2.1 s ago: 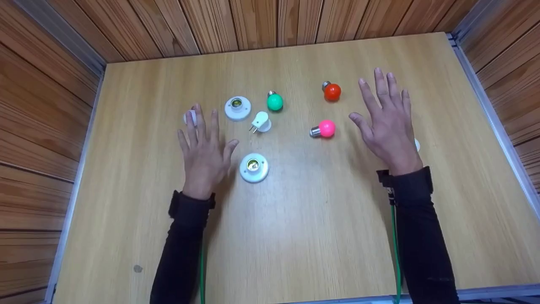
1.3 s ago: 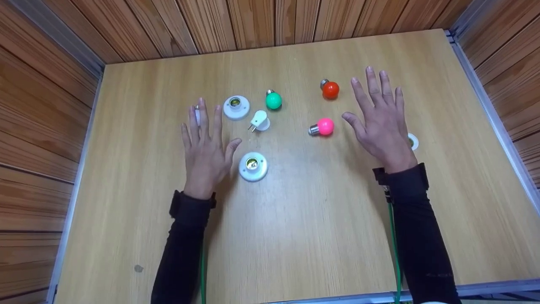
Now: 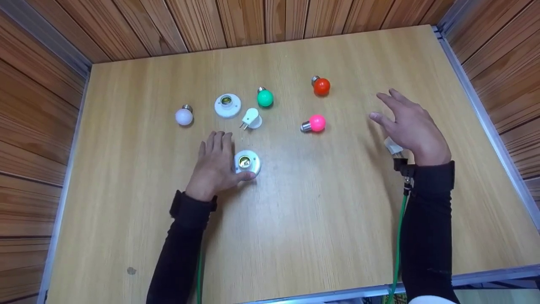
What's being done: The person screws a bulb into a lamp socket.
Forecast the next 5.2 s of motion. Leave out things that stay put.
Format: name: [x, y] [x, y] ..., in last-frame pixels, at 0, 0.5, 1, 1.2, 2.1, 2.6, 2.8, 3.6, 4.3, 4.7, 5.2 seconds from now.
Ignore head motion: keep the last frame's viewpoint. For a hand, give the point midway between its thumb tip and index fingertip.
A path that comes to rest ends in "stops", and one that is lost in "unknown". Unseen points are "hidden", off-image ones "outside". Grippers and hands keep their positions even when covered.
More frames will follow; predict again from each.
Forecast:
pink bulb: [316, 124] [316, 124] [316, 124] [316, 124] [314, 126] [314, 127] [315, 127] [317, 117] [288, 143] [287, 144] [292, 140]
round white lamp socket: [246, 164] [246, 164] [246, 164] [246, 164] [246, 164] [251, 162] [255, 160] [261, 149] [263, 147] stops
left hand: [247, 156] [251, 164] [250, 165] [250, 165] [250, 165] [253, 165] [258, 163] [265, 150] [269, 148] stops
right hand: [377, 105] [369, 110] [343, 120] [332, 121] [314, 127] [315, 130] [316, 130] [318, 117] [290, 143] [289, 146] [294, 142]

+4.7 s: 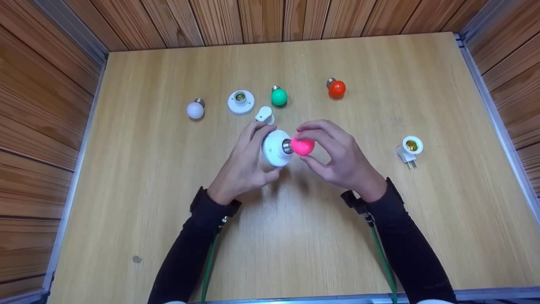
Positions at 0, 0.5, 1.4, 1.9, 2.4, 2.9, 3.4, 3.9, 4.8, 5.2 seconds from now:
pink bulb: [301, 145] [307, 142] [313, 143] stops
right hand: [302, 147] [308, 144] [315, 147] [315, 146] [316, 144] [317, 143] [316, 145] [319, 154] [318, 149] [317, 145]

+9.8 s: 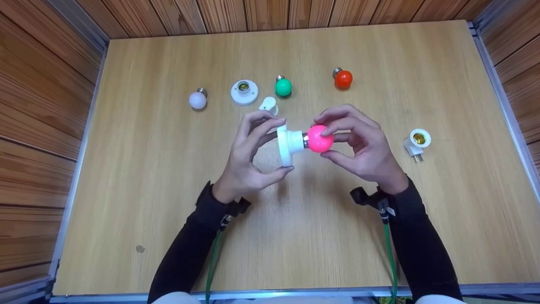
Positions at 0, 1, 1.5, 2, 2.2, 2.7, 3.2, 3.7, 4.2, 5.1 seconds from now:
right hand: [325, 145] [324, 136] [326, 133] [329, 151] [325, 151] [324, 147] [322, 140] [323, 136] [325, 131] [324, 147]

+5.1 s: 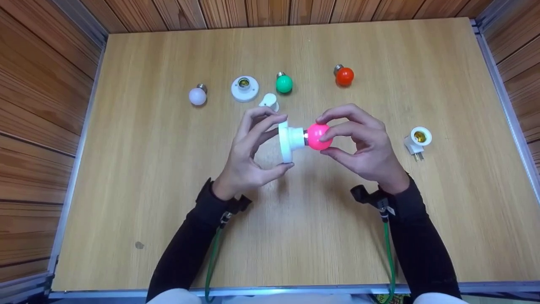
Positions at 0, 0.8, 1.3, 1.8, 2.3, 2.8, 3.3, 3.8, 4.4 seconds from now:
pink bulb: [318, 137] [319, 135] [318, 136] [317, 136] [317, 135] [319, 138] [318, 138] [318, 137] [307, 144]
right hand: [325, 145] [324, 142] [323, 137] [323, 134] [322, 143] [323, 149] [321, 146] [321, 144] [310, 147]

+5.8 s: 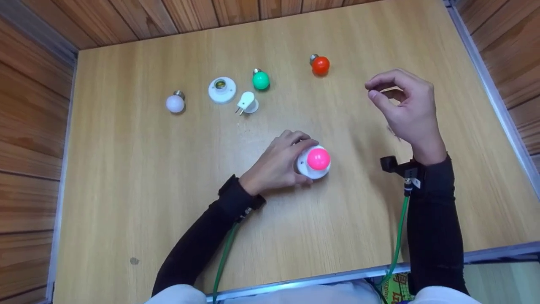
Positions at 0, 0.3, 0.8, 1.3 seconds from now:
pink bulb: [318, 159] [330, 161] stops
round white lamp socket: [312, 164] [323, 166] [327, 170] [329, 170]
left hand: [319, 164] [330, 169] stops
right hand: [374, 89] [391, 91] [395, 90] [399, 87]

